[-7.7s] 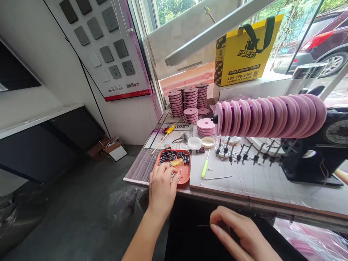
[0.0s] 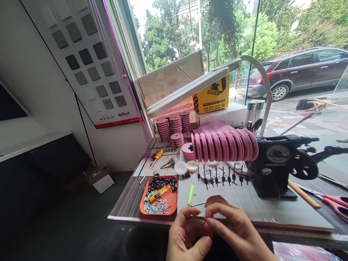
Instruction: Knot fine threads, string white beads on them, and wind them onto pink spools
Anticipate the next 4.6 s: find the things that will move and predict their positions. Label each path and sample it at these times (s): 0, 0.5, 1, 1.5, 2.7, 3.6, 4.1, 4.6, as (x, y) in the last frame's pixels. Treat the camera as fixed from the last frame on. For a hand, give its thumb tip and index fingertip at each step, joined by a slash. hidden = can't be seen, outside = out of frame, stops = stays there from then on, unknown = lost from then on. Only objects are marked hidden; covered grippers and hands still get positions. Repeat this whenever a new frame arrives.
thin black pin with thread: hidden (204, 216) (205, 208) (204, 208) hidden hidden hidden (210, 239)
left hand: (209, 238)/(198, 213) (208, 206)/(192, 221) (208, 215)/(198, 206) (210, 215)/(200, 199) (204, 223)/(201, 224) (206, 237)/(205, 221) (209, 232)/(214, 243) (208, 238)/(210, 245)
right hand: (207, 220)/(208, 227) (210, 213)/(209, 219) (213, 207)/(211, 214) (211, 206)/(208, 212) (202, 215)/(208, 231) (206, 226)/(210, 237) (206, 224)/(211, 237) (208, 227)/(207, 231)

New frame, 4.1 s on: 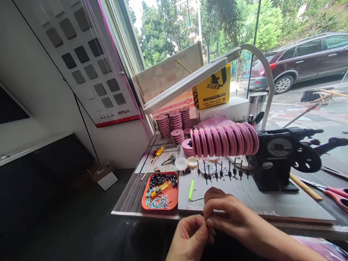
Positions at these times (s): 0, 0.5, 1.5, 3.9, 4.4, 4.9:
thin black pin with thread: hidden (209, 232) (206, 232) hidden hidden (225, 225)
left hand: (208, 227)/(212, 236) (206, 232)/(208, 239) (207, 235)/(209, 245) unknown
right hand: (205, 219)/(210, 231) (207, 222)/(206, 225) (206, 228)/(206, 235) (278, 209)/(275, 208) unknown

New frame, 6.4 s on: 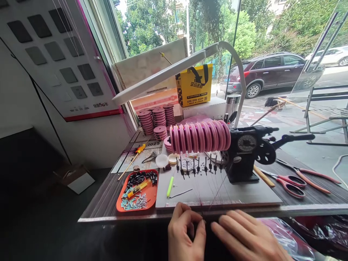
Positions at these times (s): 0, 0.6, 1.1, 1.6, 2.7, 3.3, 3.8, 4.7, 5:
thin black pin with thread: (203, 219) hidden hidden (211, 218) (219, 230) hidden hidden hidden hidden
left hand: (203, 219)/(204, 229) (194, 217)/(206, 215) (201, 217)/(207, 222) (209, 223)/(206, 220) (218, 233)/(217, 232) (208, 211)/(207, 219) (199, 215)/(212, 214) (198, 212)/(211, 214) (202, 208)/(205, 216)
right hand: (223, 231)/(212, 231) (189, 195)/(189, 202) (206, 215)/(202, 222) (222, 243)/(208, 240) (230, 258)/outside (203, 199)/(208, 207) (201, 192)/(207, 198) (199, 189)/(204, 194) (208, 201)/(200, 195)

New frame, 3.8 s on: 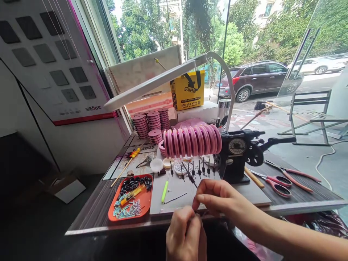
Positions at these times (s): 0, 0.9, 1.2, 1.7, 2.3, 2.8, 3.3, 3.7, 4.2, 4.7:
left hand: (194, 221)/(206, 219) (192, 218)/(205, 220) (196, 213)/(199, 222) (201, 216)/(199, 223) (203, 217)/(200, 222) (204, 221)/(204, 221) (204, 222)/(203, 224) (205, 226)/(200, 226) (207, 229)/(202, 225) (206, 222)/(207, 229)
right hand: (195, 197)/(201, 203) (193, 194)/(198, 199) (202, 206)/(195, 200) (203, 211)/(200, 211) (204, 212)/(199, 213) (209, 215)/(199, 217) (210, 222)/(201, 225) (215, 237)/(218, 247) (230, 259)/(215, 257) (209, 230)/(215, 242)

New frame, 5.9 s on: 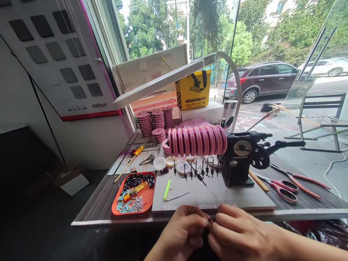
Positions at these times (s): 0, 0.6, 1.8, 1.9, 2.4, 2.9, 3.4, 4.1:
thin black pin with thread: (210, 220) (209, 208) (206, 213) (207, 217) (207, 217) (208, 218) (205, 207) hidden
left hand: (207, 225)/(205, 221) (201, 222)/(213, 219) (203, 220)/(201, 216) (203, 220)/(199, 213) (196, 221)/(210, 216) (203, 222)/(200, 217) (197, 223)/(209, 218) (202, 218)/(205, 224)
right hand: (218, 237)/(215, 243) (201, 197)/(203, 202) (214, 230)/(212, 237) (216, 234)/(209, 236) (197, 199)/(200, 207) (214, 240)/(208, 242) (195, 197)/(199, 204) (207, 227)/(206, 238)

